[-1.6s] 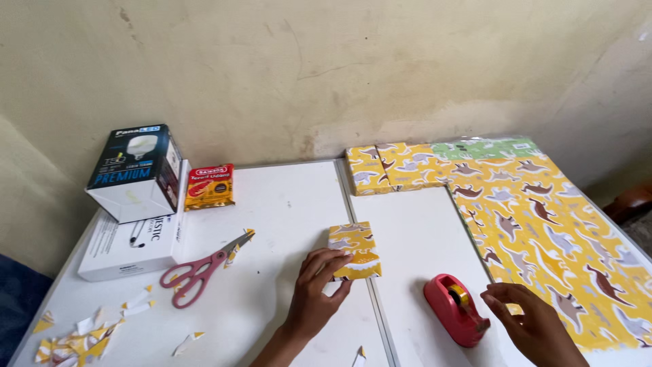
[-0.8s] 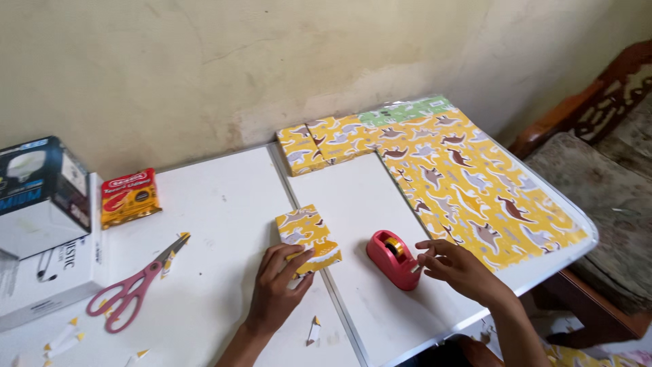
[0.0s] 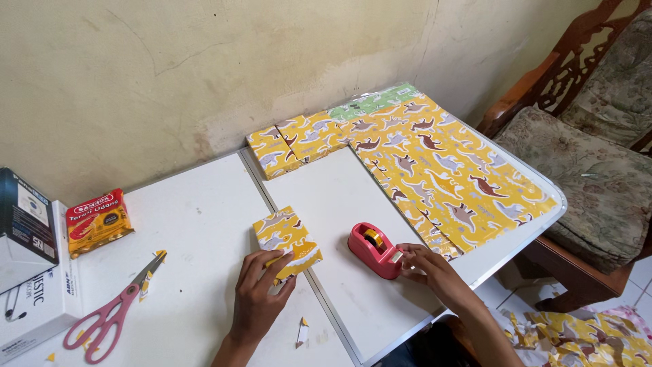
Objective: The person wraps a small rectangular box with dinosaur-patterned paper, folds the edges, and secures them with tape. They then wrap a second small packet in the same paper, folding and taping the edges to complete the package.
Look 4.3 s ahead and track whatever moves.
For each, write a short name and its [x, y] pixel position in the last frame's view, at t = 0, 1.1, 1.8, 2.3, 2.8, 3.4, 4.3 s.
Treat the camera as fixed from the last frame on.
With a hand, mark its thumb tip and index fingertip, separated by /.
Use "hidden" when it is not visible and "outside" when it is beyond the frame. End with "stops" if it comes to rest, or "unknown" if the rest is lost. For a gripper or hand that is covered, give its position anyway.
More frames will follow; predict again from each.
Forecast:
small box wrapped in yellow dinosaur paper: [287, 243] [275, 243] [233, 247] [235, 243] [231, 242] [232, 243] [243, 249]
left hand: [292, 280]/[290, 253] [281, 272]/[271, 246] [244, 265]/[221, 242] [245, 266]/[225, 241] [241, 269]/[243, 238] [236, 268]/[241, 236] [249, 269]/[230, 242]
right hand: [411, 255]/[401, 261] [416, 257]/[408, 261] [264, 238]/[258, 227] [264, 243]/[267, 225] [263, 245]/[266, 232] [262, 247]/[266, 232] [272, 244]/[256, 224]

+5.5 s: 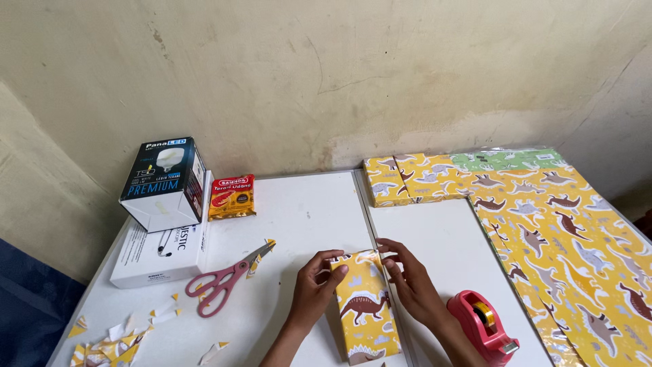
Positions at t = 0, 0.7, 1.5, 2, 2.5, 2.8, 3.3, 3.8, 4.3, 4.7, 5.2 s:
small box wrapped in yellow dinosaur paper: [366, 305] [414, 305] [420, 312] [417, 310] [418, 308] [411, 298] [402, 294] stops
left hand: [347, 268]/[345, 258] [404, 334]/[408, 305] [415, 355]/[437, 340] [412, 351]/[434, 336] [412, 349]/[434, 333] [400, 330]/[412, 304] [396, 324]/[402, 297] [403, 327]/[401, 295] [403, 329]/[404, 300] [402, 326]/[412, 316] [398, 320]/[406, 306]
right hand: [386, 260]/[379, 244] [521, 341]/[517, 340] [548, 359]/[525, 349] [529, 356]/[513, 364] [520, 364]/[507, 366] outside [412, 332]/[410, 337] [408, 334]/[405, 334] [413, 336]/[411, 341] [413, 337]/[409, 342] [405, 330]/[404, 341]

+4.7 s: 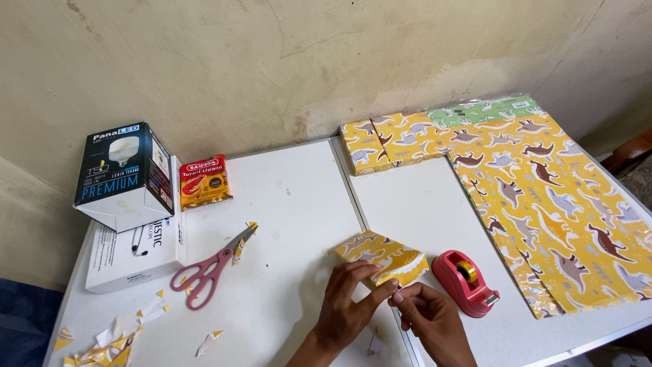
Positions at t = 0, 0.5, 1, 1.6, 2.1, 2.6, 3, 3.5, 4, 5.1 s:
small box wrapped in yellow dinosaur paper: [383, 261] [380, 258] [374, 257] [347, 237] [330, 227] [312, 221] [326, 223] [344, 206] [321, 160] [350, 165]
left hand: [384, 292]/[393, 283] [380, 287]/[386, 274] [363, 280]/[365, 265] [344, 263]/[338, 238] [328, 251]/[321, 236] [265, 230]/[267, 214] [286, 235]/[288, 221] [307, 237]/[298, 220] [319, 190]/[294, 171] [346, 195]/[326, 161]
right hand: [397, 298]/[393, 303] [389, 293]/[389, 302] [365, 287]/[381, 288] [345, 259]/[372, 249] [334, 250]/[344, 199] [368, 225]/[358, 210] [371, 224]/[373, 198] [381, 212]/[379, 198] [364, 224]/[378, 196] [358, 224]/[356, 202]

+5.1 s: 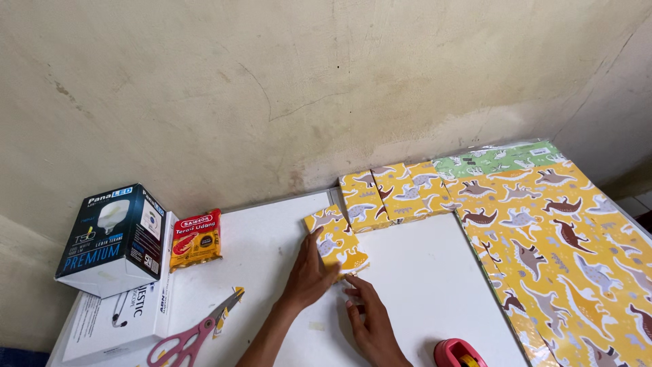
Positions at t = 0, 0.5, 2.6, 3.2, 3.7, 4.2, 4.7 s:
small box wrapped in yellow dinosaur paper: [336, 241] [332, 231] [328, 201] stops
pink-handled scissors: [197, 332] [197, 332] [175, 356] outside outside outside outside
small yellow paper scrap: hidden hidden [213, 311] [213, 311] [213, 311] [227, 323] [196, 349]
left hand: [337, 266]/[317, 230] [335, 266]/[322, 222] [178, 350]/[182, 349] outside outside/[161, 363] outside outside
right hand: [348, 304]/[346, 277] [350, 303]/[350, 281] outside outside/[237, 363] [211, 362]/[210, 314] outside/[220, 327] outside/[193, 328]

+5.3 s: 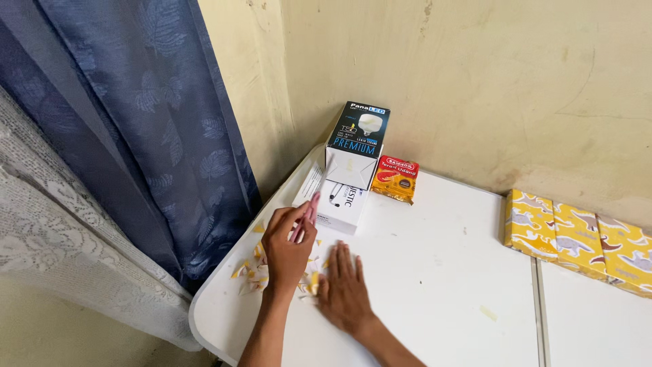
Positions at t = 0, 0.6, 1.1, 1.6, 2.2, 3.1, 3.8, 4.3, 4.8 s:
pink-handled scissors: [307, 216] [312, 232] [295, 265] [290, 268] stops
black PanaLED light bulb box: [357, 143] [357, 143] [357, 143] [357, 143] [373, 138] [521, 331] [492, 335] [511, 346] [509, 333]
left hand: [307, 222]/[307, 204] [309, 244]/[312, 228] [298, 292]/[301, 279] [318, 218]/[311, 205] [357, 151]/[349, 155] [449, 333]/[443, 292] outside/[459, 322] outside/[462, 333] [457, 354]/[442, 315]
right hand: [324, 278]/[336, 247] [362, 276]/[343, 259] [391, 214]/[384, 200] [386, 167]/[387, 156] [397, 161]/[393, 157] outside outside outside unknown

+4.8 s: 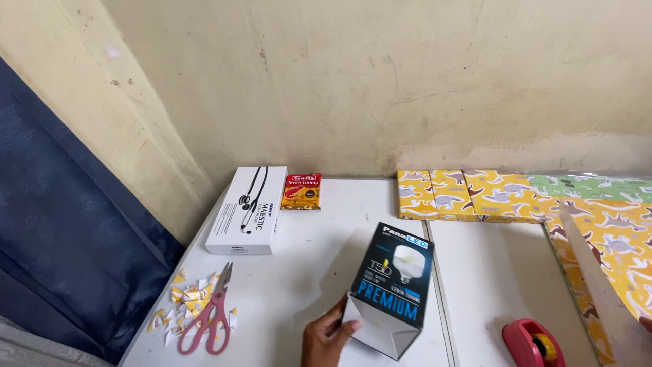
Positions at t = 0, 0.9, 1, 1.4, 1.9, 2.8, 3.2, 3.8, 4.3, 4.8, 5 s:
black PanaLED light bulb box: [392, 287] [251, 187] [250, 187] [254, 183] [257, 180] [368, 247] [378, 252] [378, 252] [378, 252] [377, 247] [351, 230]
cut sheet of dinosaur wrapping paper with white back: [611, 303] [455, 296] [434, 297] [359, 286] [363, 268] [412, 271] [419, 272] [382, 285] [383, 298] [367, 270] [387, 268]
left hand: [358, 321]/[347, 293] [236, 215]/[224, 205] [237, 215]/[225, 204] [243, 215]/[219, 203] [284, 215]/[258, 198] [390, 298]/[342, 251] [337, 256]/[314, 240] [334, 249]/[342, 247] [368, 274]/[342, 228] [370, 284]/[358, 237] [348, 262]/[331, 220]

